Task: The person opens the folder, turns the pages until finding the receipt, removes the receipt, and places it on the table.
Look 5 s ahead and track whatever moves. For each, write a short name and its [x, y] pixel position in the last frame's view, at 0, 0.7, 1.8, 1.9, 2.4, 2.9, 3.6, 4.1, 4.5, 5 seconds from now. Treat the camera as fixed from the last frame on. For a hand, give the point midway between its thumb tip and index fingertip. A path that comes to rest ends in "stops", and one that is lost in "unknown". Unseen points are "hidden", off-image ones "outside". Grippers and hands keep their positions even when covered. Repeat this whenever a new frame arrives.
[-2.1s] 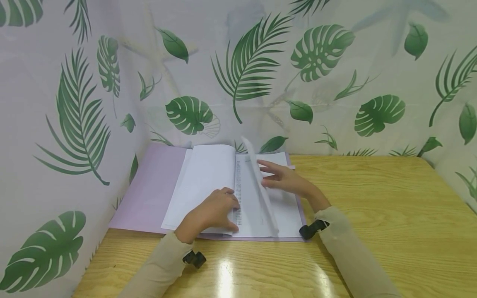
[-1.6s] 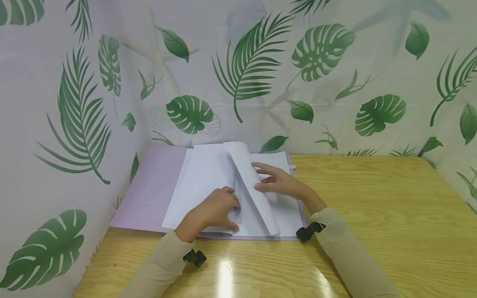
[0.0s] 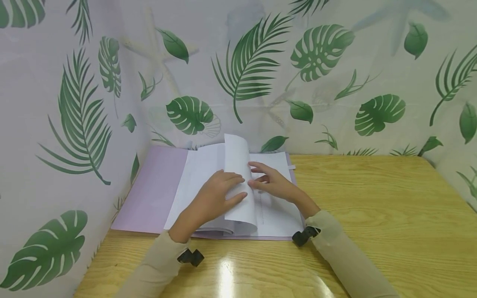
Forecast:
white printed page: [236, 180] [222, 180] [216, 183] [216, 183] [215, 180] [215, 180] [210, 182] stops
left hand: [252, 184] [252, 194] [245, 194] [245, 194] [247, 196] [246, 199] [242, 199] stops
right hand: [255, 171] [255, 171] [279, 157] [280, 157] [285, 161] [288, 162] [286, 164] stops

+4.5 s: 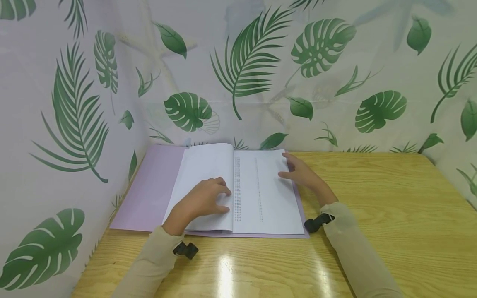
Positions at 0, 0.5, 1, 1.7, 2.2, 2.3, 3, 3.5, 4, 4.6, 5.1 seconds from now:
white printed page: [265, 191] [265, 191] [265, 191] [264, 189] [265, 188] [265, 188] [263, 189] [258, 190] [259, 188] [252, 187] [243, 185]

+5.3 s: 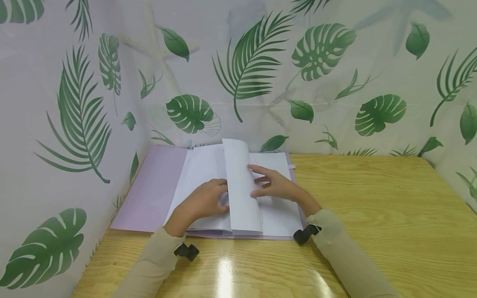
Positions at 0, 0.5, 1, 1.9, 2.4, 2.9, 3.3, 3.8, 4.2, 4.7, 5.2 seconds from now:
white printed page: [241, 185] [240, 186] [237, 186] [226, 182] [223, 181] [219, 181] [216, 180] [212, 180] [210, 180] stops
left hand: [240, 194] [235, 193] [236, 181] [253, 193] unknown
right hand: [256, 177] [255, 179] [254, 180] [252, 178] [253, 176] [260, 167] [269, 157] [283, 154] [289, 164] [290, 169] [289, 171]

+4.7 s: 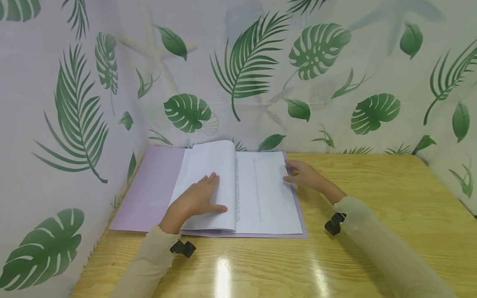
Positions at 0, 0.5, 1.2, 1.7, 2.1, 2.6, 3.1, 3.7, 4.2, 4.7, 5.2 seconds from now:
white printed page: [264, 191] [264, 191] [263, 190] [262, 188] [262, 187] [261, 186] [261, 186] [256, 189] [251, 189] [251, 187] [248, 185]
right hand: [287, 168] [287, 169] [285, 166] [283, 159] [283, 160] [282, 163] [280, 167] [276, 174] [270, 175] [264, 172] [259, 177]

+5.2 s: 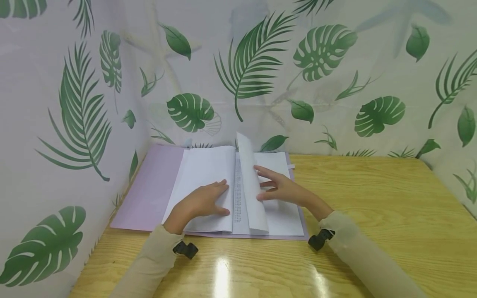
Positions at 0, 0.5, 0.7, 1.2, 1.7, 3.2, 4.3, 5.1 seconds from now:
white printed page: [250, 185] [243, 186] [240, 187] [236, 188] [232, 187] [217, 180] [211, 180] [208, 179]
right hand: [261, 178] [258, 181] [256, 181] [253, 181] [251, 180] [250, 177] [276, 162] [287, 163]

